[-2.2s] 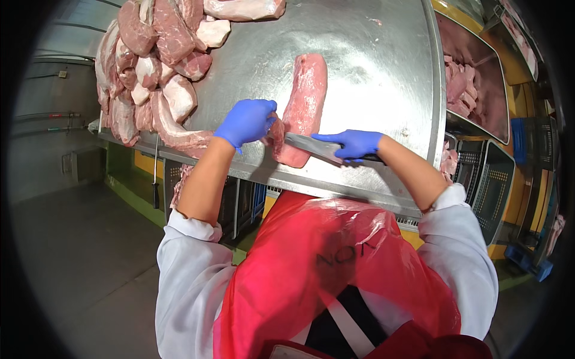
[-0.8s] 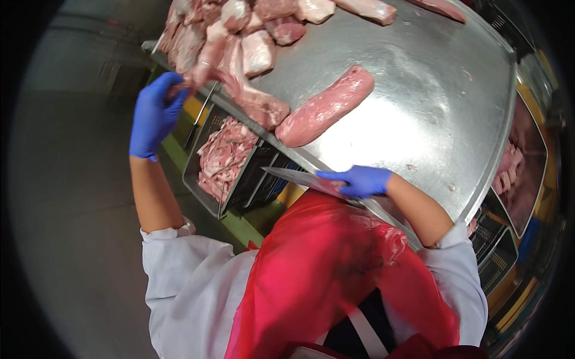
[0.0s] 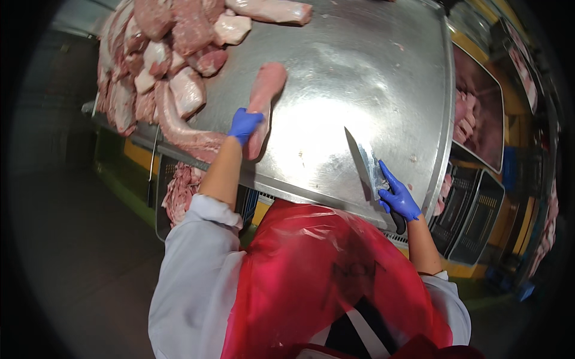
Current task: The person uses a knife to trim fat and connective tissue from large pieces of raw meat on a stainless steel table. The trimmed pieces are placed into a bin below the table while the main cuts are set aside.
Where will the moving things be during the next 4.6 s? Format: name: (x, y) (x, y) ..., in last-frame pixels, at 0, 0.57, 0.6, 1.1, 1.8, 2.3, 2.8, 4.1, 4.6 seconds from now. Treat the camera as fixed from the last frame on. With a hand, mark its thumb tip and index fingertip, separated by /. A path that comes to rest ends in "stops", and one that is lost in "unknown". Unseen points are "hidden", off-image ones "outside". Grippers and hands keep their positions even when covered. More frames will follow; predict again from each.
large black-handled knife: (374, 180) (403, 194) (403, 194) (395, 170) (371, 147) (380, 148) (375, 127) (373, 122) (370, 144)
lean pink pork loin: (262, 108) (329, 118) (328, 116) (333, 112) (331, 124) (335, 124) (338, 124) (343, 126) (350, 131)
left hand: (265, 116)/(260, 111) (336, 133)/(340, 106) (337, 132)/(341, 105) (314, 127)/(314, 94) (314, 145)/(312, 118) (315, 142)/(317, 117) (324, 142)/(332, 111) (361, 116)/(354, 117) (356, 107)/(350, 108)
right hand: (380, 194)/(382, 163) (400, 214)/(412, 191) (400, 214)/(412, 191) (391, 186)/(402, 164) (369, 165)/(381, 143) (376, 161)/(389, 141) (372, 148)/(384, 127) (371, 140)/(381, 118) (372, 157)/(375, 133)

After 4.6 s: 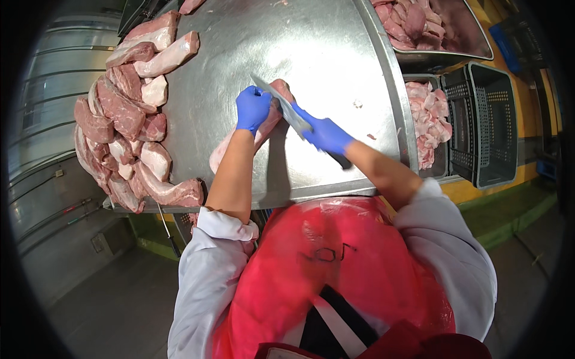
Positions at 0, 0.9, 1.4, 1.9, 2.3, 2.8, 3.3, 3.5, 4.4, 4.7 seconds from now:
large black-handled knife: (296, 120) (295, 142) (261, 120) (265, 147) (266, 160) (241, 150) (221, 148) (216, 151) (268, 104) (298, 78)
lean pink pork loin: (254, 128) (252, 125) (250, 125) (244, 122) (238, 125) (226, 131) (203, 137) (190, 148) (225, 122) (251, 117)
long pale strip of fat: hidden (253, 103) (245, 100) (221, 108) (198, 114) (175, 120) (154, 124) (139, 133) hidden hidden
left hand: (267, 93)/(264, 97) (256, 79)/(256, 84) (238, 78)/(240, 81) (203, 86)/(204, 85) (170, 100)/(171, 98) (142, 115)/(145, 112) (111, 106)/(112, 102) (91, 106)/(91, 105) (230, 117)/(215, 101) (233, 141)/(218, 127)
right hand: (306, 131)/(297, 105) (294, 143)/(282, 116) (271, 132)/(259, 108) (271, 152)/(259, 127) (270, 163)/(256, 139) (247, 154)/(231, 132) (225, 151)/(211, 127) (223, 159)/(213, 134) (276, 114)/(267, 89) (306, 87)/(291, 67)

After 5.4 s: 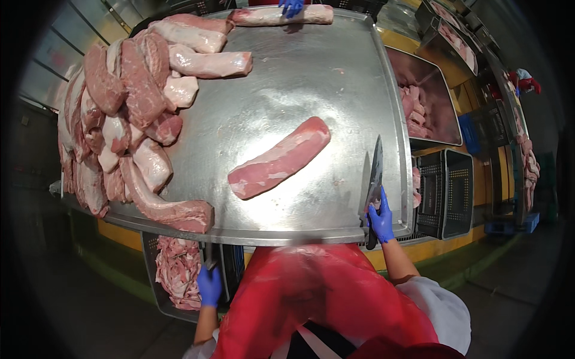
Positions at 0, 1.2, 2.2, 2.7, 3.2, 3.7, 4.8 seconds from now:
large black-handled knife: (375, 190) (286, 198) (264, 202) (285, 218) (313, 134) (317, 145) (327, 149)
black-handled honing steel: (208, 256) (205, 307) (205, 307) (205, 307) hidden hidden hidden
left hand: (218, 269)/(214, 262) (229, 257)/(226, 253) (247, 208)/(246, 209) (235, 213)/(232, 211) (193, 251)/(180, 244) (283, 190)/(276, 168) (293, 139)/(290, 142)
right hand: (371, 206)/(382, 186) (297, 203)/(281, 183) (283, 211)/(266, 192) (297, 221)/(274, 210) (321, 143)/(310, 123) (326, 160)/(320, 138) (327, 161)/(334, 138)

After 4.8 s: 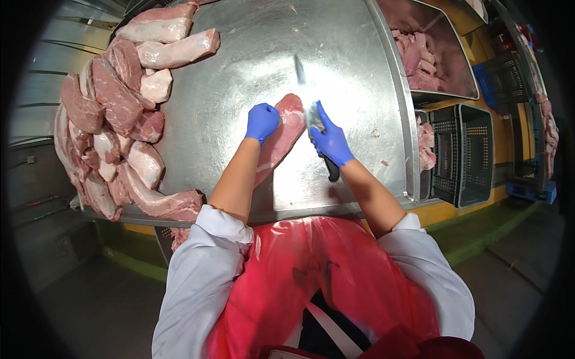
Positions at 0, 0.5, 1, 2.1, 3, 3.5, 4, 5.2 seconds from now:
large black-handled knife: (313, 117) (294, 117) (299, 148) (278, 165) (299, 177) (266, 169) (260, 173) (242, 129)
lean pink pork loin: (276, 139) (276, 141) (267, 142) (257, 143) (254, 146) (250, 146) (245, 150) (241, 152)
short strip of pink membrane: hidden hidden hidden (256, 116) (222, 140) (230, 143) (229, 158) hidden
left hand: (275, 110)/(273, 113) (282, 113)/(276, 118) (271, 110)/(268, 113) (263, 97)/(262, 100) (216, 135)/(213, 123) (227, 135)/(225, 128) (226, 142)/(225, 137) (226, 219)/(209, 207)
right hand: (314, 130)/(320, 103) (301, 128)/(299, 103) (300, 152)/(296, 126) (279, 169)/(277, 140) (309, 190)/(302, 159) (265, 167)/(253, 144) (259, 174)/(244, 153) (254, 141)/(240, 121)

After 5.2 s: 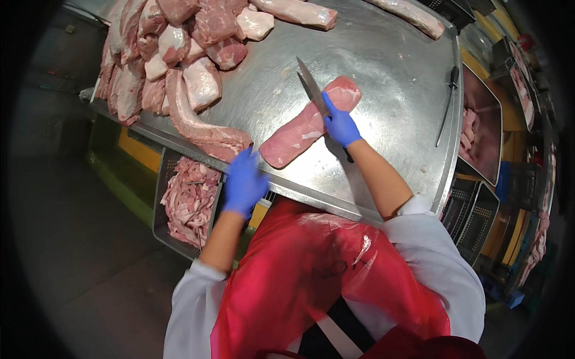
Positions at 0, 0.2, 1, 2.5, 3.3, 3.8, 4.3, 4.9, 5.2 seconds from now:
large black-handled knife: (321, 105) (325, 140) (414, 216) (398, 178) (412, 215) (402, 110) (393, 92) (368, 143) (382, 84)
lean pink pork loin: (308, 124) (294, 129) (500, 114) hidden hidden hidden hidden hidden hidden
long fat-covered pork loin: (195, 127) (195, 127) hidden (279, 137) (344, 118) (370, 119) (368, 115) (341, 103) (360, 101)
left hand: (262, 178)/(252, 158) (296, 140)/(292, 119) (329, 115)/(320, 86) (288, 166)/(280, 150) (357, 86)/(348, 76) (379, 92)/(387, 77) (376, 94)/(386, 77) (358, 63)/(359, 44) (342, 121)/(349, 93)
right hand: (326, 121)/(323, 97) (334, 158)/(331, 132) (404, 234)/(421, 217) (394, 199)/(407, 176) (399, 231)/(412, 221) (399, 113)/(412, 102) (389, 99)/(400, 85) (365, 158)/(379, 138) (382, 88)/(392, 74)

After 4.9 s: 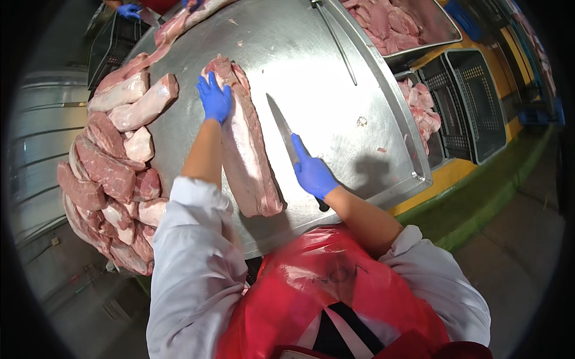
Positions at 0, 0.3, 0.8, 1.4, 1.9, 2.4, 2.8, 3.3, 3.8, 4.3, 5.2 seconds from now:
large black-handled knife: (293, 151) (258, 84) (268, 111) (270, 109) (266, 140) (342, 209) (278, 129) (256, 172) (350, 176) (359, 155) (386, 171)
long fat-covered pork loin: (243, 139) (242, 134) (245, 136) (238, 120) (234, 119) (233, 115) (214, 124) (217, 122) (201, 124) (201, 124) (199, 114)
long thin reddish meat strip: hidden hidden hidden hidden hidden hidden (242, 116) (242, 116) (252, 121) (211, 233) hidden
left hand: (228, 86)/(212, 70) (254, 156)/(237, 128) (258, 154)/(240, 124) (245, 121)/(224, 98) (244, 118)/(223, 99) (248, 120)/(216, 104) (211, 134)/(201, 121) (208, 133)/(198, 120) (260, 111)/(247, 94) (210, 239)/(211, 246) (192, 150)/(181, 142)
right hand: (302, 167)/(300, 134) (259, 91)/(259, 65) (269, 115)/(265, 89) (267, 108)/(258, 84) (267, 143)/(263, 116) (351, 218)/(339, 193) (280, 142)/(281, 114) (264, 181)/(256, 157) (360, 201)/(363, 169) (373, 170)/(364, 142) (391, 195)/(394, 161)

